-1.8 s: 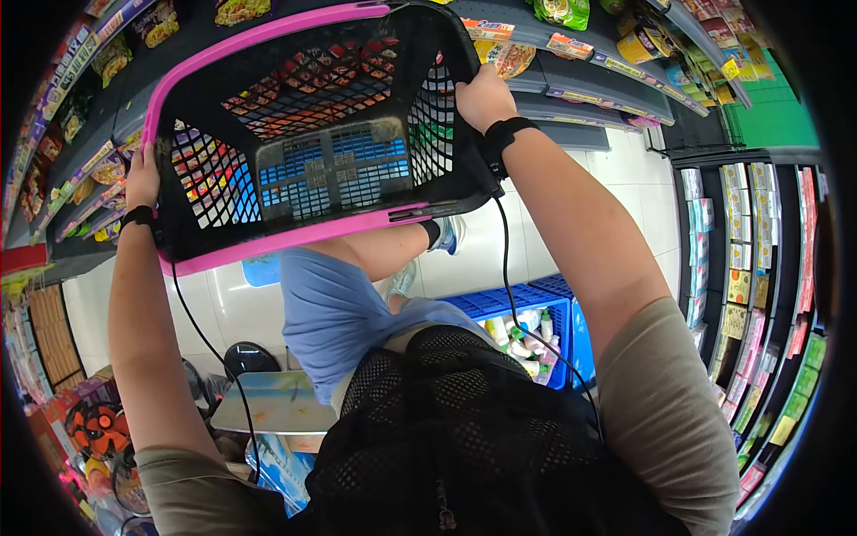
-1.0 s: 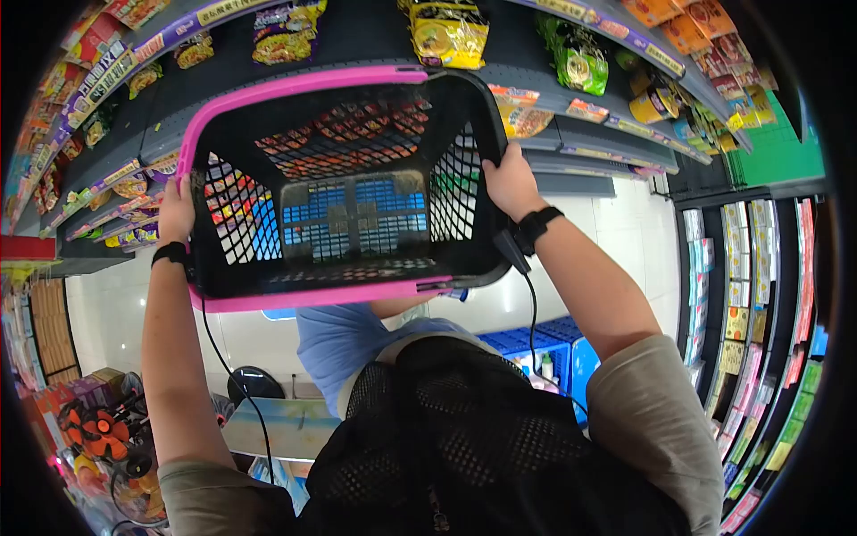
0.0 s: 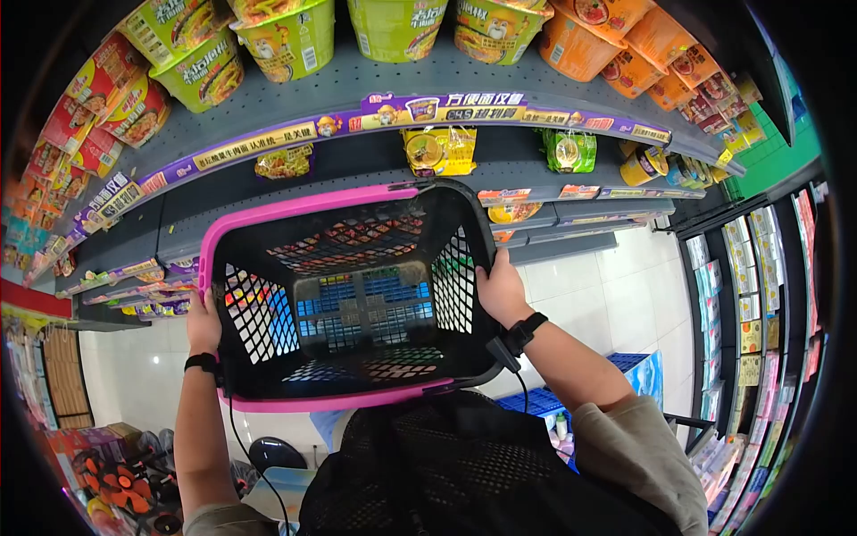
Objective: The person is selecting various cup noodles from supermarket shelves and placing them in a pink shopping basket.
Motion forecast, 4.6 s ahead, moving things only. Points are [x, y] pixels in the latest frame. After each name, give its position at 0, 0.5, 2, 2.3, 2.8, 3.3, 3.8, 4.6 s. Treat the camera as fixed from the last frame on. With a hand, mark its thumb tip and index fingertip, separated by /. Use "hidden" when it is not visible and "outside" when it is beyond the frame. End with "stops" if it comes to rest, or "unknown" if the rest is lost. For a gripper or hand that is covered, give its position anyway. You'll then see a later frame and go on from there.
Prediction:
left hand: [208, 293]/[199, 293] [208, 294]/[196, 290] [205, 285]/[200, 296] [198, 270]/[195, 287] stops
right hand: [481, 273]/[497, 260] [481, 273]/[498, 259] [478, 275]/[494, 261] [478, 275]/[494, 256] [478, 272]/[495, 252] [503, 241]/[514, 227] [637, 52]/[655, 46] [662, 35]/[687, 32]

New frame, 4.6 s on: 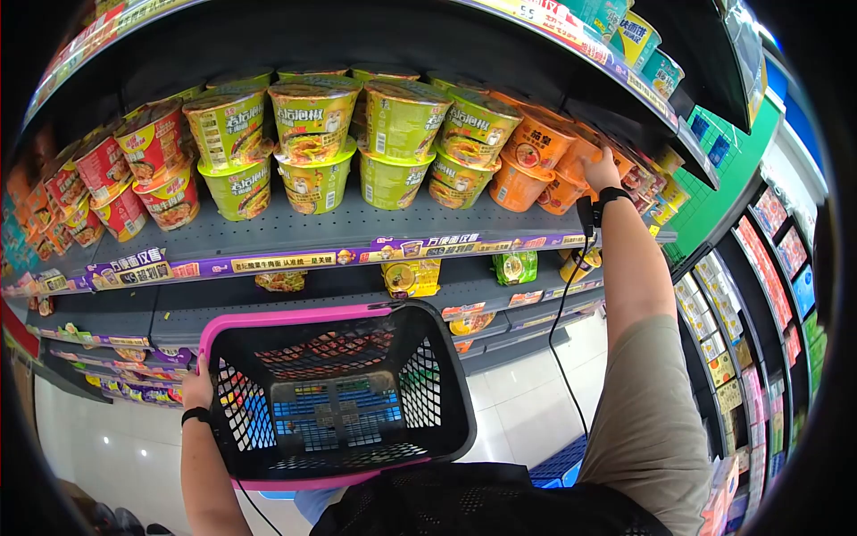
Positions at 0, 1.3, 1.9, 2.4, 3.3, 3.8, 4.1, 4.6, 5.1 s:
black shopping basket with pink rim: [336, 398] [335, 401] [330, 400] [329, 398] [320, 395] [320, 391] [328, 395] [341, 403] [350, 392]
orange noodle cup: [583, 157] [413, 340] [341, 398] [365, 418] [380, 414] [386, 427] [393, 420] stops
right hand: [582, 155]/[604, 144] [434, 372]/[432, 344] [352, 401]/[350, 389] [379, 421]/[375, 414] [373, 433]/[356, 425] [356, 421]/[347, 410] [378, 355]/[372, 327] [442, 348]/[451, 333] [444, 347]/[453, 333]

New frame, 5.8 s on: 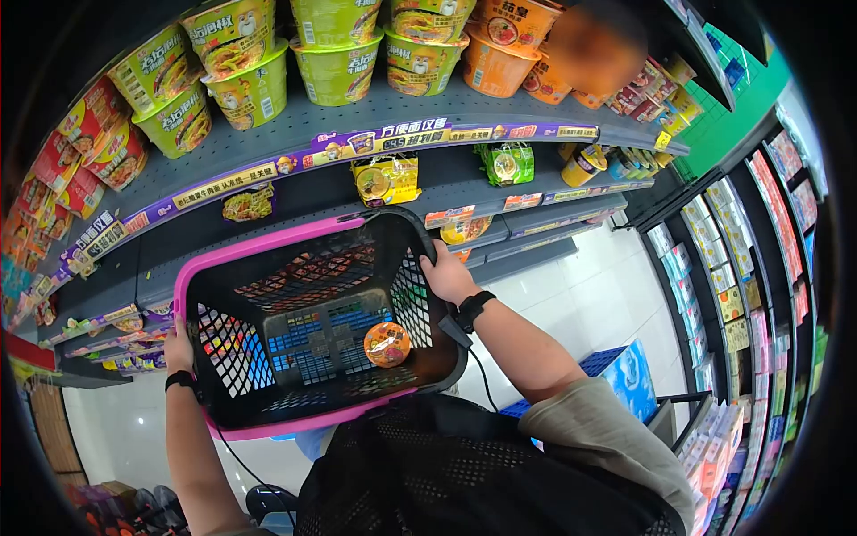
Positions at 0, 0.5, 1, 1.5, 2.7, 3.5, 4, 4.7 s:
black shopping basket with pink rim: [321, 326] [322, 325] [320, 322] [318, 325] hidden [313, 327] [308, 326] [300, 324]
orange noodle cup: [545, 83] [545, 83] [545, 83] [545, 83] [591, 77] [336, 287] [327, 309] [348, 309]
right hand: [426, 257]/[433, 242] [426, 257]/[435, 244] [438, 248]/[466, 224] [567, 93]/[586, 92] [610, 99]/[621, 98] [367, 309]/[345, 277] [341, 319]/[328, 302] [366, 322]/[354, 309]

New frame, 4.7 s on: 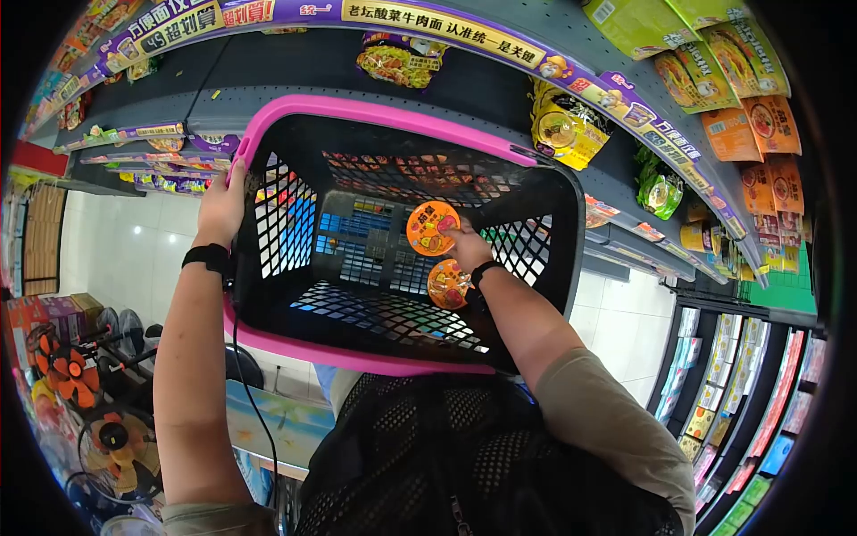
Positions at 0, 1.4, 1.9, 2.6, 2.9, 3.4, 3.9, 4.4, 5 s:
black shopping basket with pink rim: [398, 236] [396, 232] [396, 231] [401, 241] [405, 241] [430, 252] [436, 255] [409, 239] [410, 245]
orange noodle cup: [434, 229] [450, 228] [462, 230] stops
right hand: [451, 255]/[445, 236] [430, 257]/[425, 229] [432, 250]/[440, 235] [489, 204]/[494, 174] [560, 249]/[596, 220] [564, 250]/[584, 235] [567, 254]/[586, 240] [694, 224]/[703, 222] unknown

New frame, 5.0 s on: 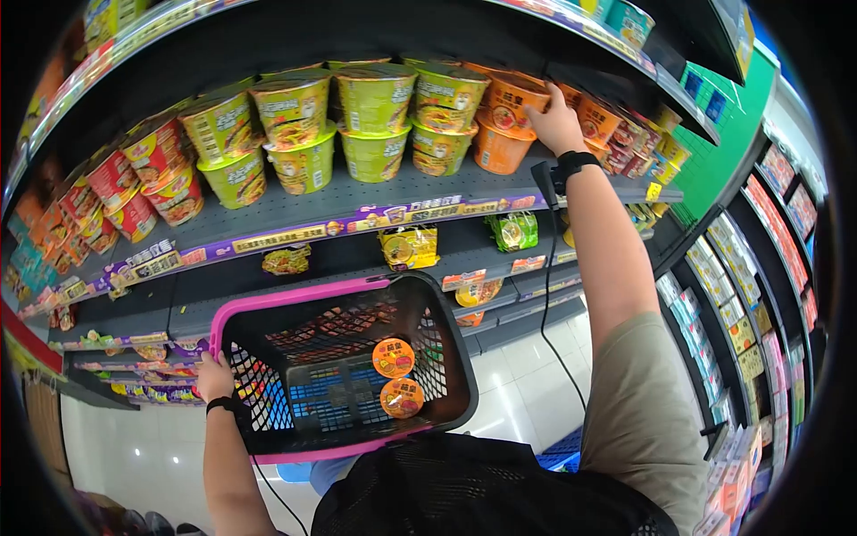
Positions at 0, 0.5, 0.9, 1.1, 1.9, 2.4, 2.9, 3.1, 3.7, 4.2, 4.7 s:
large orange noodle cup: [514, 103] [522, 107] [556, 110] [555, 147] [351, 350] [385, 389] [400, 396] stops
right hand: [532, 110]/[554, 90] [530, 112]/[552, 98] [576, 144]/[594, 130] [564, 186]/[581, 167] [362, 357]/[358, 333] [400, 396]/[392, 379] [416, 392]/[410, 384] [410, 383]/[402, 382] [396, 382]/[386, 374] [371, 367]/[369, 354] [416, 281]/[410, 271]

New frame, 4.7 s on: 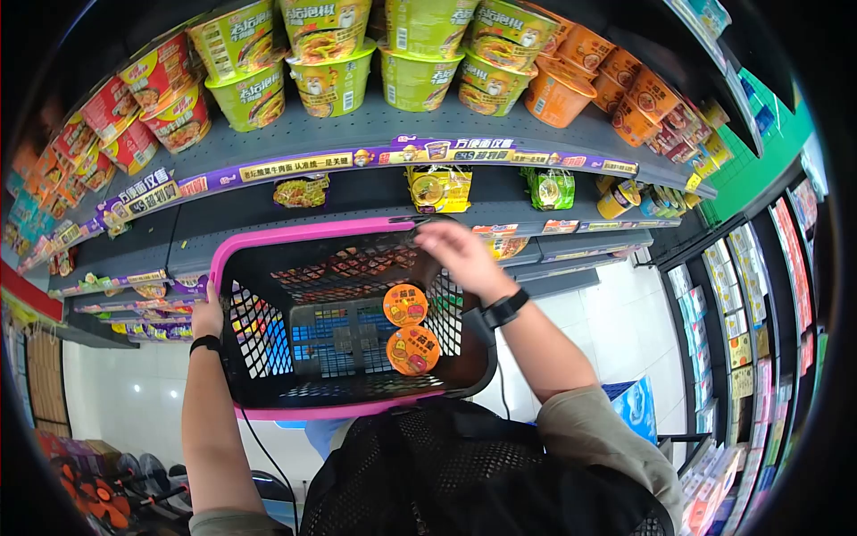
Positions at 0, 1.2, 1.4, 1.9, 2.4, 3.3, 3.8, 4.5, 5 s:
large orange noodle cup: [557, 95] [551, 95] [563, 90] [576, 159] [396, 290] [391, 295] [400, 304] stops
right hand: [444, 229]/[438, 217] [573, 80]/[569, 93] [584, 98]/[574, 105] [608, 209]/[590, 187] [420, 295]/[412, 268] [402, 300]/[409, 281] [408, 317]/[408, 311] [408, 318]/[406, 290] [380, 280]/[389, 265]

